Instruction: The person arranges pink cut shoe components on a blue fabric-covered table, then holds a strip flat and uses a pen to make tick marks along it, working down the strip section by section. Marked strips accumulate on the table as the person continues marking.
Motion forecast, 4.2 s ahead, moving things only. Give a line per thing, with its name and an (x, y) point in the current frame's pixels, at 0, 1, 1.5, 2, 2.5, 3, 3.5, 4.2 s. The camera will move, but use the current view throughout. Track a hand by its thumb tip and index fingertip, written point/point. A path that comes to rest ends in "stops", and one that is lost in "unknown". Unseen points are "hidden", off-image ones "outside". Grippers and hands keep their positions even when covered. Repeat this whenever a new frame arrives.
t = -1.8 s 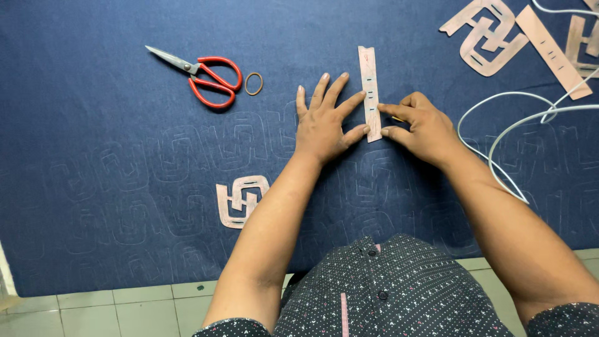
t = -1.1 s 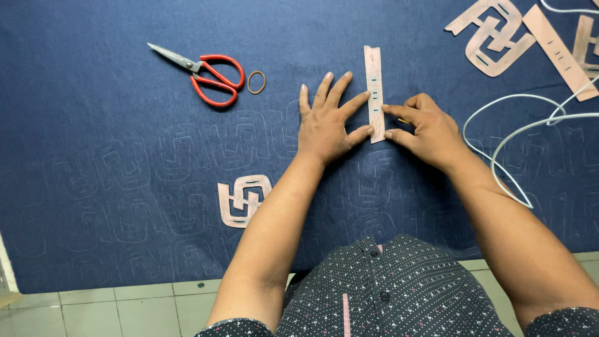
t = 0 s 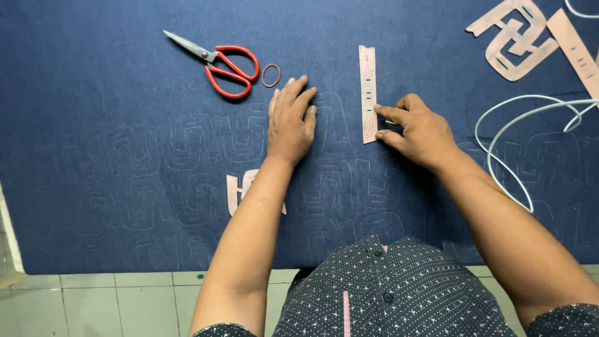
pink slotted strip template with notched end: (369, 95) (357, 93) stops
thin gold marking pen: (390, 123) (381, 122) (380, 122) (369, 106) (356, 89) (374, 91) (364, 91) (350, 91)
left hand: (315, 105)/(315, 86) (341, 123)/(353, 101) (355, 134)/(356, 103) (358, 133)/(358, 114) (360, 134)/(357, 117) (355, 133)/(358, 113) (356, 134)/(362, 118) (365, 129)/(359, 108)
right hand: (379, 136)/(377, 109) (369, 136)/(367, 109) (370, 137)/(367, 109) (379, 97)/(376, 84) (360, 77)/(362, 76) (364, 106)/(361, 74) (365, 84)/(364, 70) (341, 82)/(345, 80)

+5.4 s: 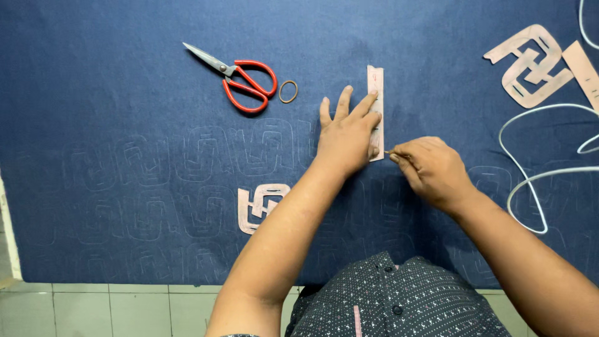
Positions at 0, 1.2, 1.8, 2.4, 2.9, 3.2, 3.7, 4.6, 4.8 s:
pink slotted strip template with notched end: (376, 112) (376, 113) (376, 113) (376, 113) (376, 114) (390, 115) (400, 113) stops
thin gold marking pen: (397, 154) (397, 126) (388, 131) (391, 114) (392, 98) (426, 138) hidden hidden hidden
left hand: (373, 152)/(376, 120) (369, 138)/(376, 112) (370, 140)/(367, 119) (370, 140)/(369, 120) (370, 141)/(368, 118) (383, 145)/(386, 105) (390, 140)/(396, 103) (389, 143)/(394, 105) (391, 145)/(396, 106)
right hand: (393, 155)/(395, 150) (392, 126)/(393, 123) (387, 129)/(390, 127) (390, 113)/(391, 110) (396, 100)/(394, 97) (419, 141)/(416, 124) (407, 162)/(410, 134) stops

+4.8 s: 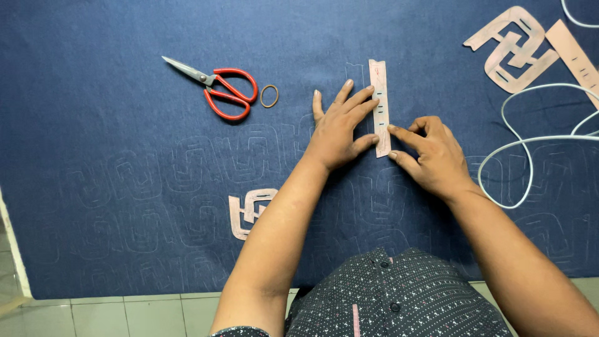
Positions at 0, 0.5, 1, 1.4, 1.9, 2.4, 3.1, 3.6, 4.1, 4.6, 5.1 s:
thin gold marking pen: hidden hidden hidden (377, 68) (384, 57) (398, 149) (403, 161) (390, 114) (399, 125) (405, 107) (398, 96)
left hand: (376, 142)/(378, 102) (377, 143)/(380, 106) (389, 137)/(376, 109) (391, 133)/(384, 122) (385, 137)/(384, 121) (377, 126)/(381, 116) (376, 141)/(377, 102) (362, 125)/(375, 102) (376, 135)/(374, 108) stops
right hand: (394, 158)/(391, 130) (394, 159)/(390, 132) (383, 96)/(384, 92) (366, 67)/(372, 65) (378, 43)/(383, 45) (396, 150)/(402, 145) (394, 165)/(392, 158) (383, 119)/(384, 114) (394, 122)/(395, 121) (397, 107)/(396, 104) (392, 90)/(391, 90)

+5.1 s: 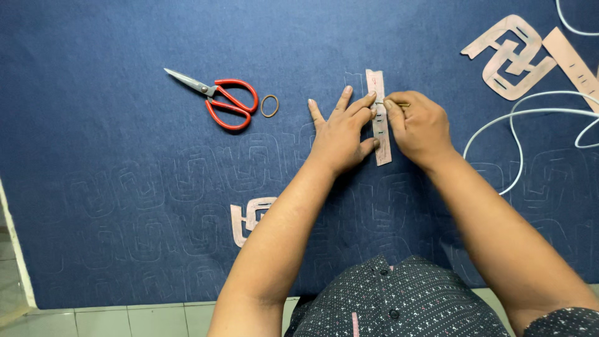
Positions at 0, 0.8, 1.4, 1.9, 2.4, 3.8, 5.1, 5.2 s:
pink slotted strip template with notched end: (379, 117) (402, 116) stops
thin gold marking pen: (397, 105) (426, 152) (422, 153) (422, 155) (408, 100) hidden (428, 129) (428, 130)
left hand: (376, 145)/(373, 119) (398, 149)/(397, 108) (398, 147)/(400, 110) (400, 156)/(400, 112) (398, 156)/(399, 116) (398, 156)/(399, 115) (398, 152)/(395, 107) (398, 152)/(395, 112)
right hand: (390, 100)/(390, 99) (416, 163)/(418, 138) (411, 162)/(414, 139) (412, 164)/(413, 139) (410, 99)/(412, 95) (412, 99)/(417, 96) (423, 127)/(424, 126) (425, 128)/(426, 127)

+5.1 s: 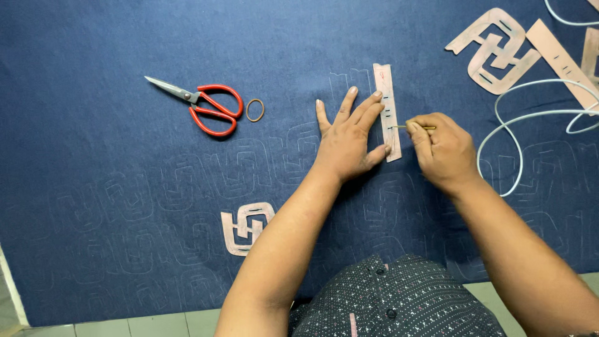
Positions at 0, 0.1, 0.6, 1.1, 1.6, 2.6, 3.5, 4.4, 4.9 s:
pink slotted strip template with notched end: (387, 112) (387, 112) (388, 112) (388, 112) (388, 113) (391, 110) (411, 108) (412, 107) (405, 103)
thin gold marking pen: (416, 127) (415, 128) (412, 120) (408, 114) (405, 101) hidden (438, 143) (420, 119) (410, 105)
left hand: (387, 151)/(382, 106) (387, 151)/(383, 111) (388, 150)/(382, 117) (387, 151)/(382, 118) (387, 151)/(383, 113) (392, 146)/(386, 104) (408, 143)/(408, 107) (410, 148)/(408, 107) (422, 135)/(412, 134)
right hand: (410, 125)/(412, 124) (412, 127)/(413, 126) (408, 120)/(407, 117) (401, 112)/(403, 111) (399, 100)/(400, 99) (475, 65)/(486, 33) (428, 154)/(425, 123) (437, 139)/(429, 116) (407, 103)/(406, 102)

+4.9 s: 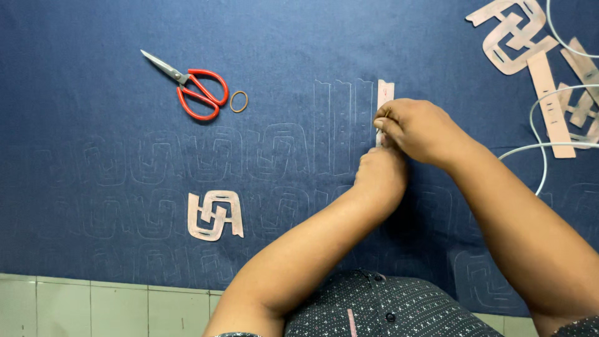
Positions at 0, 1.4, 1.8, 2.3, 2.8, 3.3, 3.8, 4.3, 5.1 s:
pink slotted strip template with notched end: (384, 124) (385, 127) (387, 128) (385, 127) (384, 128) (384, 127) (388, 118) (390, 127) (407, 128)
thin gold marking pen: (382, 125) (401, 177) (395, 180) (393, 138) (408, 142) (402, 129) (401, 115) (428, 168) (426, 168)
left hand: (394, 156)/(386, 154) (375, 159)/(382, 123) (375, 159)/(389, 113) (378, 123)/(382, 124) (377, 144)/(381, 121) (376, 146)/(378, 130) (388, 138)/(387, 116) (384, 155)/(388, 121) (398, 156)/(402, 123)
right hand: (378, 122)/(380, 121) (398, 179)/(400, 174) (392, 184)/(393, 179) (389, 142)/(389, 137) (400, 141)/(400, 137) (399, 129)/(398, 125) (401, 115)/(399, 113) (419, 170)/(421, 151) (415, 176)/(415, 152)

